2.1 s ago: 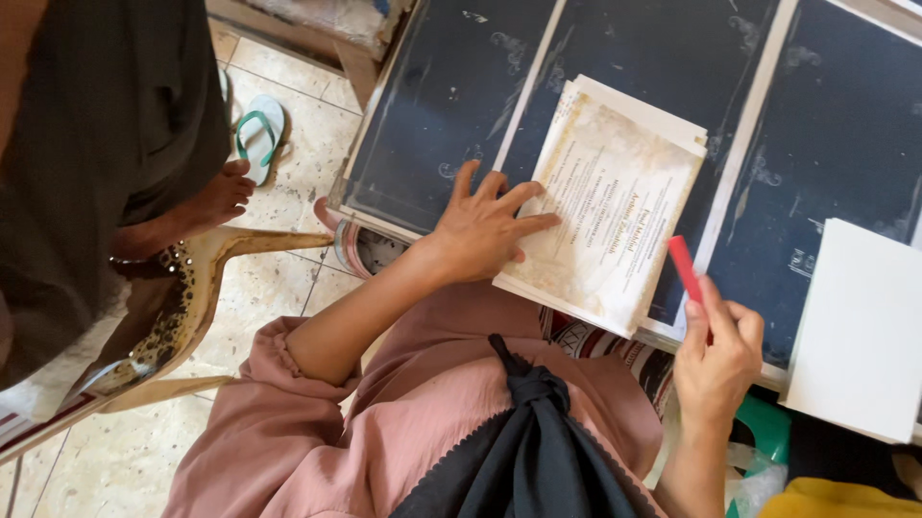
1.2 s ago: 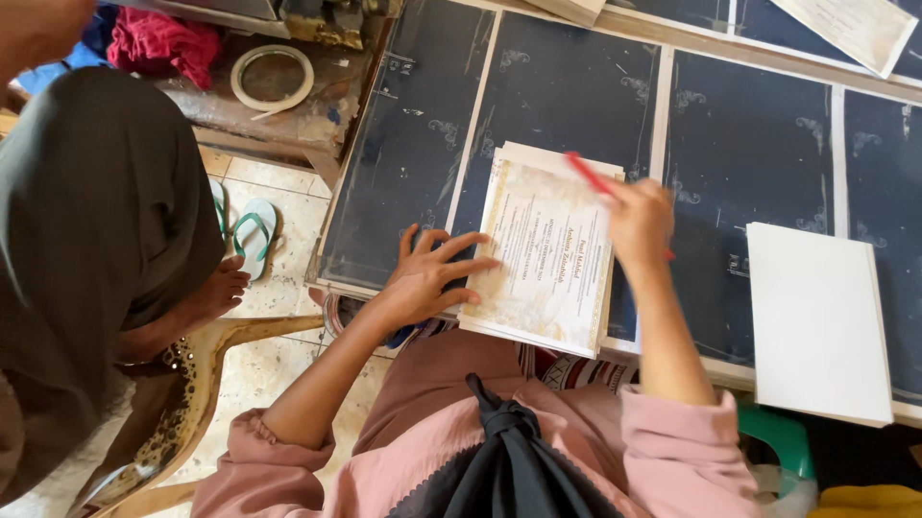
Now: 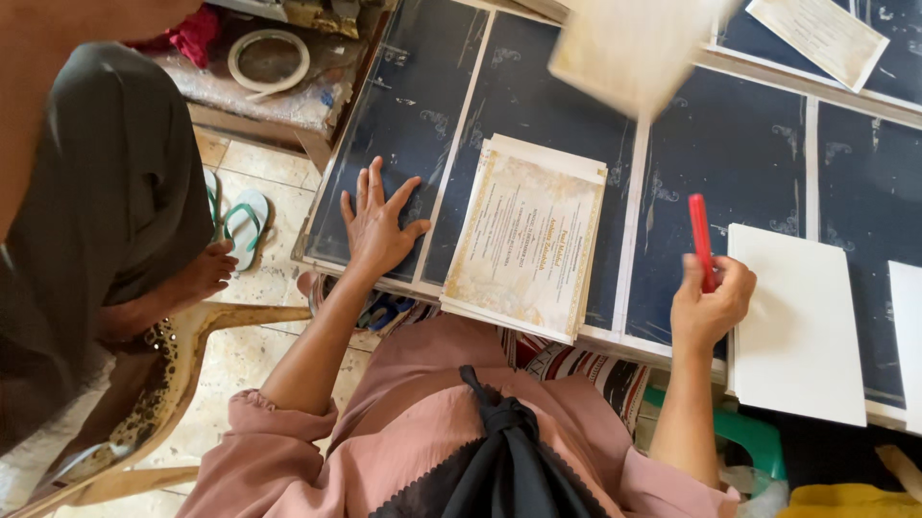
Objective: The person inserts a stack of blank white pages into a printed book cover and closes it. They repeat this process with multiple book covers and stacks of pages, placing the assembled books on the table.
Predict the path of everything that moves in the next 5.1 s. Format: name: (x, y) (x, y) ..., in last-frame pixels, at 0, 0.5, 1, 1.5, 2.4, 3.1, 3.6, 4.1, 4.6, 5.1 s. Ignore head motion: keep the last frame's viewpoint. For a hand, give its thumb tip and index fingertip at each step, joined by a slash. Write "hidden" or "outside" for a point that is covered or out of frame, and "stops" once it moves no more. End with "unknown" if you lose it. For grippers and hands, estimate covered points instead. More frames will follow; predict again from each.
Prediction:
red stick tool: (702, 245) (669, 151) (604, 296) (598, 265) (700, 293) (768, 340) (690, 314) (587, 273) (637, 373) (579, 371)
gold printed cover: (634, 43) (713, 76) (527, 154) (570, 223) (587, 271) (590, 263) (648, 254) (648, 254) (648, 254) (610, 246)
blank white sheet: (795, 324) (795, 324) (795, 324) (795, 324) (795, 324) (787, 325) (583, 236) (544, 231) (537, 240) (533, 242)
left hand: (429, 220)/(418, 180) (432, 210)/(421, 176) (428, 204)/(456, 193) (551, 313)/(549, 293) (500, 294)/(509, 288) (443, 275)/(428, 282) (478, 261)/(474, 216) (466, 275)/(471, 243) (538, 309)/(558, 257) (524, 250)/(535, 218)
right hand: (693, 254)/(712, 265) (681, 166)/(701, 121) (572, 282)/(572, 265) (560, 294)/(553, 290) (654, 319)/(647, 305) (772, 370)/(778, 368) (619, 300)/(630, 309) (573, 291)/(596, 272) (589, 383)/(578, 380) (560, 377)/(578, 367)

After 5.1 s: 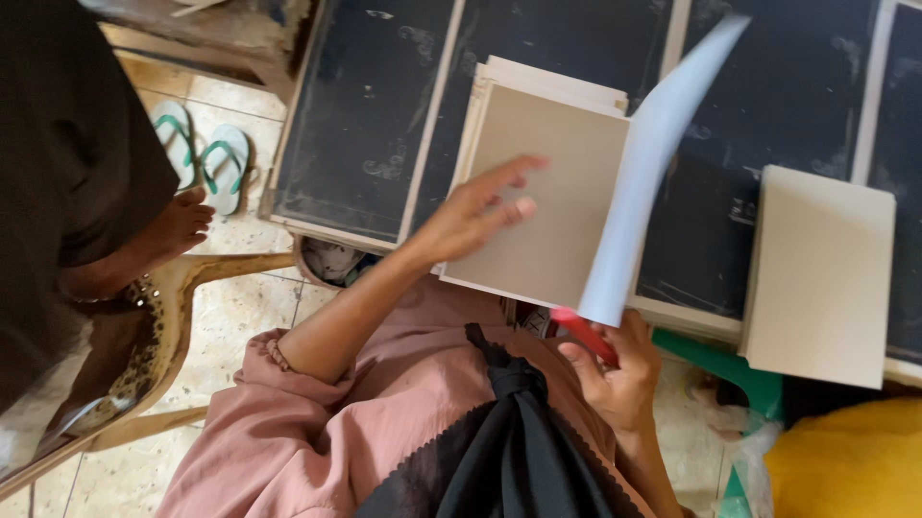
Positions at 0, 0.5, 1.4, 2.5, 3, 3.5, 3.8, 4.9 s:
red stick tool: (588, 338) (542, 321) (667, 117) (728, 17) (726, 21) (702, 220) (602, 260) (648, 279)
gold printed cover: (634, 201) (539, 195) stops
gold printed cover: hidden hidden hidden outside outside outside (749, 185) (657, 244)
left hand: (530, 205)/(544, 163) (482, 256)/(499, 187) (481, 247)/(496, 182) (486, 188)/(490, 131) (484, 184)/(488, 134) (437, 148)/(448, 124) (487, 239)/(500, 222) (512, 299)/(509, 295)
right hand: (567, 346)/(587, 333) (546, 336)/(549, 301) (663, 125)/(667, 102) (715, 16)/(756, 15) (703, 10)/outside (692, 184)/(674, 142) (570, 284)/(560, 281) (587, 316)/(582, 309)

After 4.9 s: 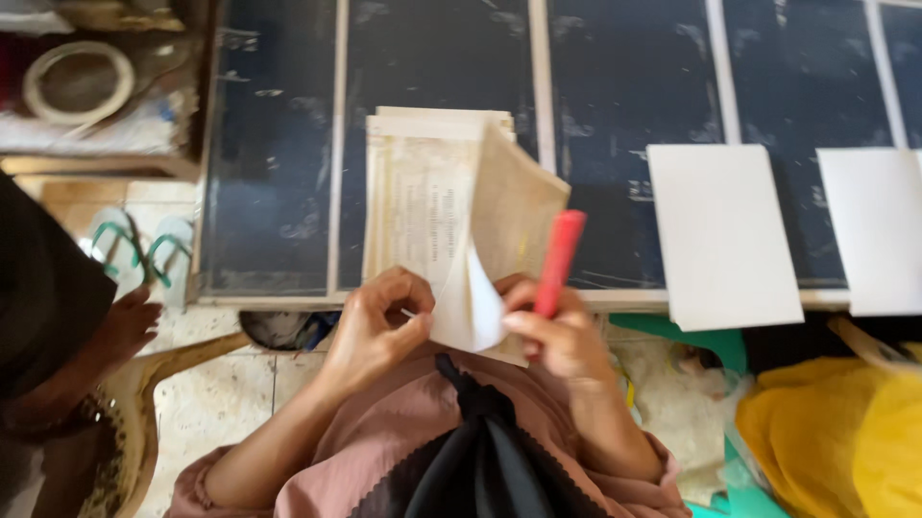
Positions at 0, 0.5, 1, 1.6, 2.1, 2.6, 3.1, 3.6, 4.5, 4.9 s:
red stick tool: (555, 273) (742, 281) (705, 265) (743, 355) (547, 255) (599, 272) (719, 364) (462, 338) (521, 169) (561, 131)
gold printed cover: (497, 245) (478, 236) (447, 233) (447, 233) (447, 233) (447, 233) (515, 233) (392, 221) (458, 212) (458, 212)
blank white sheet: (723, 236) (723, 236) (732, 233) (665, 213) (476, 206) (457, 220) (465, 222) hidden hidden hidden
left hand: (432, 320)/(428, 317) (376, 289)/(377, 290) (360, 293)/(348, 303) (410, 284)/(409, 227) (400, 269)/(390, 233) (400, 269)/(406, 235) (463, 292)/(471, 251) (403, 284)/(401, 213) (402, 297)/(406, 234) (457, 323)/(469, 279)
right hand: (508, 320)/(505, 314) (707, 293)/(740, 289) (716, 304)/(727, 301) (751, 297)/(729, 333) (526, 276)/(548, 265) (577, 270)/(599, 259) (725, 349)/(688, 361) (464, 360)/(460, 315) (536, 182)/(527, 162) (560, 134)/(560, 113)

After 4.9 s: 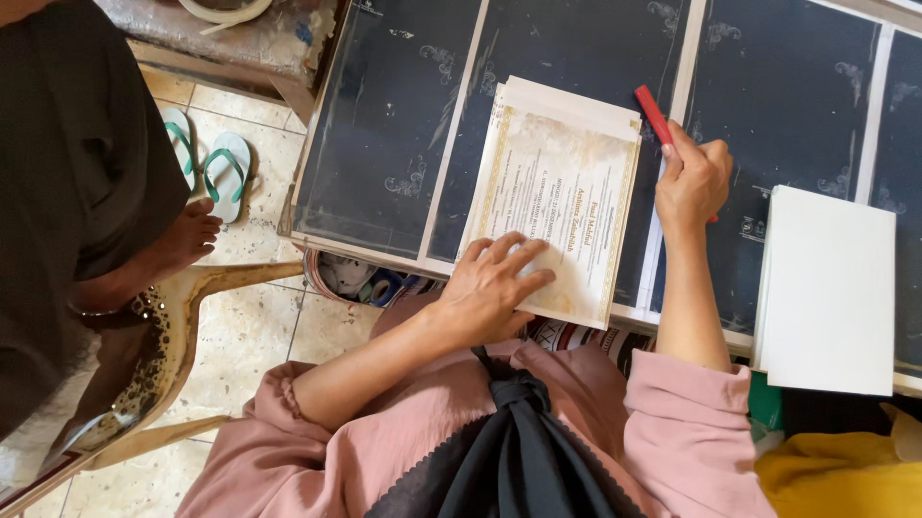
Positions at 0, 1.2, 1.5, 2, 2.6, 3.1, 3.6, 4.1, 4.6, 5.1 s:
red stick tool: (670, 144) (627, 177) (648, 139) (724, 110) (599, 286) (640, 284) (613, 289) (805, 315) (786, 312) (784, 318)
gold printed cover: hidden hidden (736, 41) (816, 94) (631, 165) (654, 226) (633, 247) (634, 209) (620, 212) (620, 212)
blank white sheet: (831, 291) (831, 291) (831, 291) (831, 291) (831, 291) (831, 291) (831, 291) (831, 291) (820, 295) (655, 186)
left hand: (527, 320)/(550, 279) (526, 304)/(546, 273) (524, 281)/(536, 252) (504, 221)/(504, 197) (557, 249)/(561, 235) (603, 336)/(587, 328) (552, 325)/(547, 326) (462, 263)/(461, 267) (452, 261)/(438, 243) (516, 264)/(517, 205)
right hand: (668, 147)/(674, 125) (631, 188)/(627, 166) (656, 157)/(656, 136) (712, 119)/(743, 112) (581, 291)/(579, 276) (592, 310)/(582, 311) (571, 312)/(566, 308) (776, 322)/(838, 327) (781, 333)/(790, 345) (688, 291)/(697, 309)

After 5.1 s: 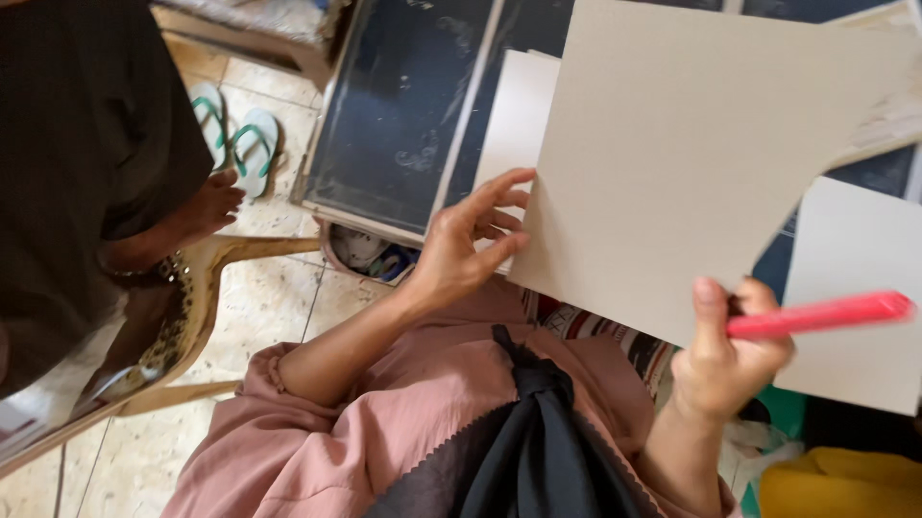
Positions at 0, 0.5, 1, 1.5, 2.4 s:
red stick tool: (814, 315) (646, 207) (745, 322) (709, 362) (580, 282)
gold printed cover: (516, 122) (516, 122) (516, 122) (695, 203) (576, 179)
blank white sheet: (684, 165) (588, 156) (575, 165) (575, 174) hidden
left hand: (524, 237)/(529, 174) (489, 206)/(494, 166) (541, 215)/(565, 165) (579, 246)/(604, 217) (505, 238)/(521, 174)
right hand: (709, 279)/(717, 300) (610, 226)/(646, 213) (675, 304)/(664, 306) (634, 345)/(655, 317) (601, 308)/(599, 282)

